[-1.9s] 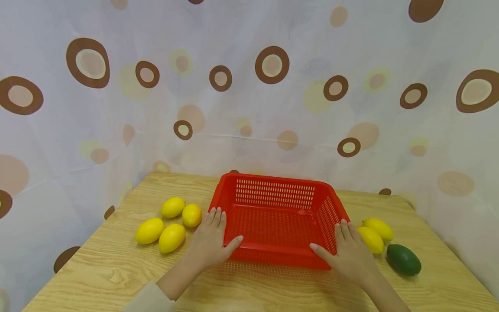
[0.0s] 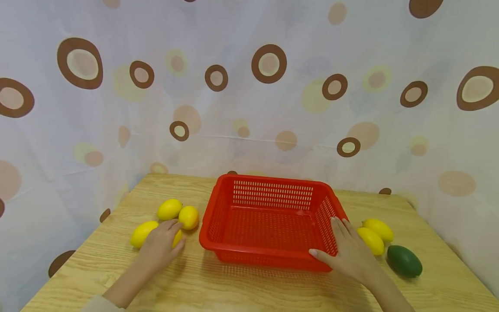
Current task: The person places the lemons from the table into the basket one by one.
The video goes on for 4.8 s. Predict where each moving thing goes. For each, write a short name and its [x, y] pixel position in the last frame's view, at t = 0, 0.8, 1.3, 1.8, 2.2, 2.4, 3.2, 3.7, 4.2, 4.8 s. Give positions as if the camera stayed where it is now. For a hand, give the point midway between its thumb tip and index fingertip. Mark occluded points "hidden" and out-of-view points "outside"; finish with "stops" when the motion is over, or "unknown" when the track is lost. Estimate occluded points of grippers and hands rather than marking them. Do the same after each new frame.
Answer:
yellow lemon: [172, 239] [170, 239] [170, 239] [170, 239] [172, 239] [174, 239] [176, 228] [176, 223] [178, 219] [182, 214]
left hand: [193, 229] [187, 234] [185, 236] [185, 238] [186, 239] [188, 236] [190, 226] [189, 222] [190, 217] [194, 211]

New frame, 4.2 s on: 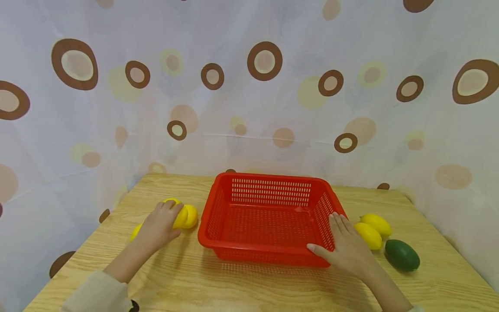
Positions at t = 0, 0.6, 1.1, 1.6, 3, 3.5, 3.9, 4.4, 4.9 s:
yellow lemon: [176, 218] [181, 213] [186, 210] [193, 206] [220, 203] [226, 206] [231, 211] [235, 216] [237, 220]
left hand: [188, 216] [192, 209] [199, 206] [206, 202] [231, 201] [238, 205] [242, 209] [246, 215] [247, 217]

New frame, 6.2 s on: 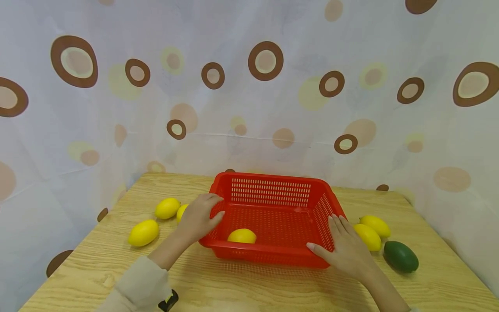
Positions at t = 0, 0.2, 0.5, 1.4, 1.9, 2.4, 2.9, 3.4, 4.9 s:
left hand: [230, 205] [224, 203] [216, 204] [200, 209] [189, 216] [180, 220] [173, 227] [166, 228] [161, 224]

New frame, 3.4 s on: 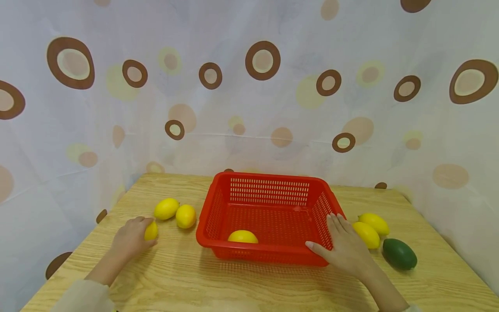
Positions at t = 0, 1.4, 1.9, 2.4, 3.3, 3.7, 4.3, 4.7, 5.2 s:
yellow lemon: [146, 231] [145, 229] [150, 222] [155, 217] [171, 208] [175, 204] [182, 201] [188, 196] [196, 193]
left hand: [165, 229] [160, 225] [165, 219] [170, 213] [184, 206] [187, 202] [194, 198] [200, 194] [209, 191]

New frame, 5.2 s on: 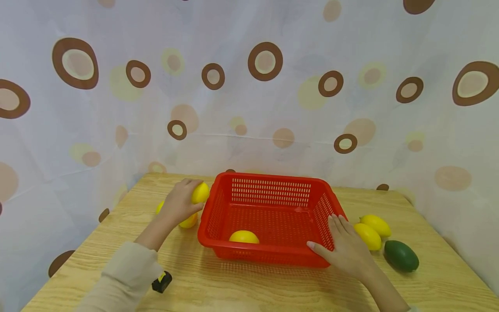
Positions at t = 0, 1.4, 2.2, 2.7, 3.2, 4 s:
yellow lemon: [198, 193] [224, 199] [232, 207] [232, 214] [236, 218] [230, 227]
left hand: [211, 191] [235, 196] [243, 205] [243, 212] [247, 215] [248, 215]

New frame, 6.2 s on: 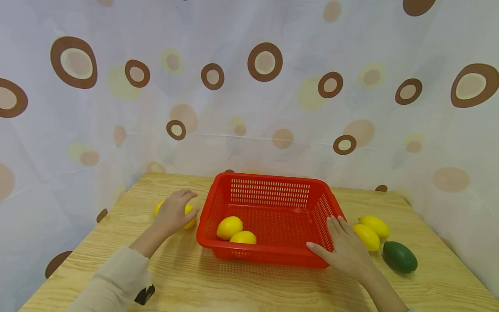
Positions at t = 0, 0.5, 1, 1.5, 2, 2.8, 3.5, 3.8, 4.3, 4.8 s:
left hand: [205, 201] [203, 209] [202, 214] [203, 215] [200, 216] [202, 219] [204, 220] [202, 221] [201, 214] [200, 209]

